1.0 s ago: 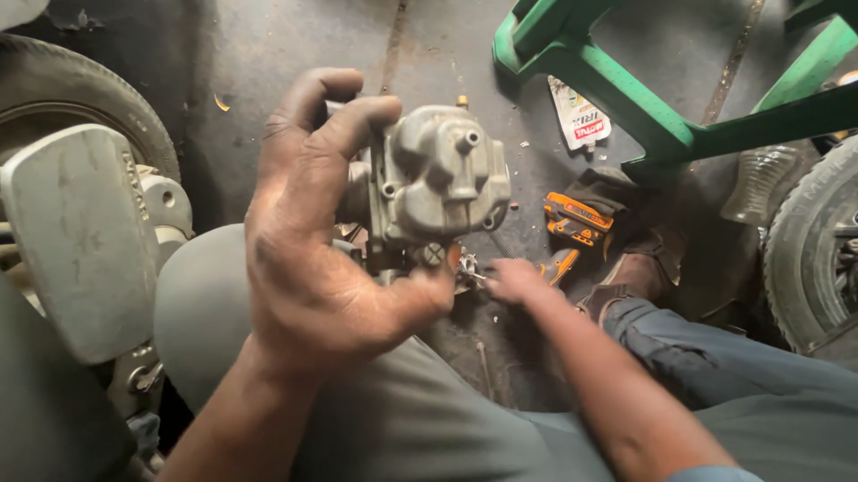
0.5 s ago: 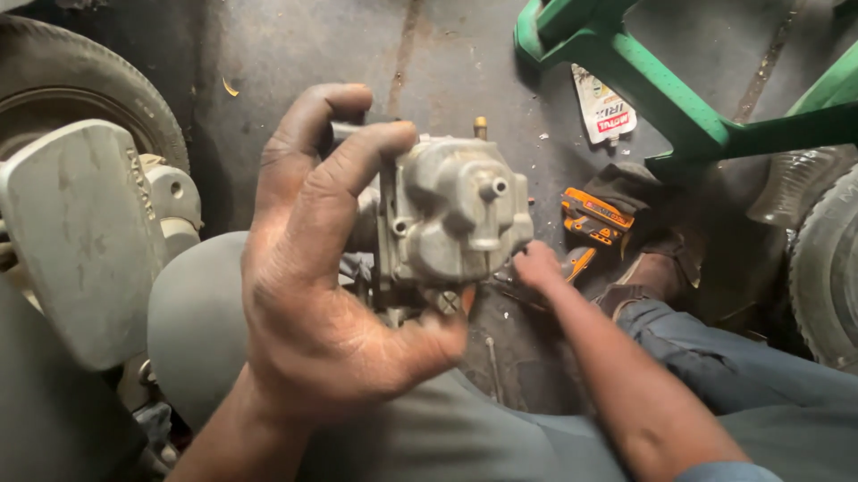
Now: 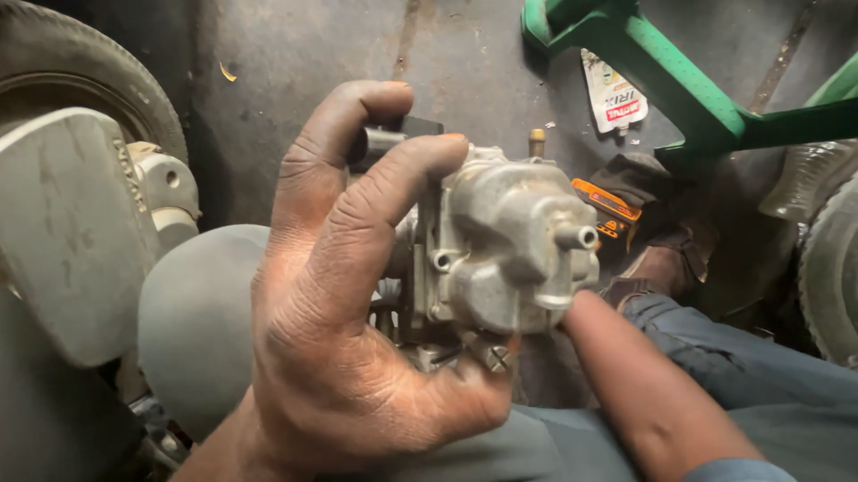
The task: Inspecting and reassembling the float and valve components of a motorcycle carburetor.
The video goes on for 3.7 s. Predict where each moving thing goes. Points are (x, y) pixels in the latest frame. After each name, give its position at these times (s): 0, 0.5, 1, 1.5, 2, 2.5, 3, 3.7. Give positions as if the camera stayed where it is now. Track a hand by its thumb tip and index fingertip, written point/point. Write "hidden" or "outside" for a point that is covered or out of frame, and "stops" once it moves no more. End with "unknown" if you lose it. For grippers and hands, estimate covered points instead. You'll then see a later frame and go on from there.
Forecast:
grey metal carburetor: (499, 248) (492, 263) (480, 265) (488, 261) (494, 262) (506, 274) (395, 297) (123, 303)
orange cordless impact driver: (603, 221) (584, 272) (586, 283) (559, 307) (543, 322) stops
dark cloth rag: (641, 181) (641, 181) (641, 181) (641, 181) (641, 181) (703, 257) (704, 300) (770, 341)
left hand: (505, 330)/(444, 139) (479, 356)/(439, 170) (476, 356)/(428, 178) (479, 361)/(444, 169) (485, 343)/(465, 173) (492, 363)/(474, 177) (404, 381)/(323, 208) (142, 416)/outside
right hand: (477, 211)/(472, 173) (566, 279)/(568, 278) (574, 295)/(573, 285) (548, 311)/(553, 300) (542, 249)/(550, 247) (690, 198)/(688, 211) (763, 229)/(773, 235) outside

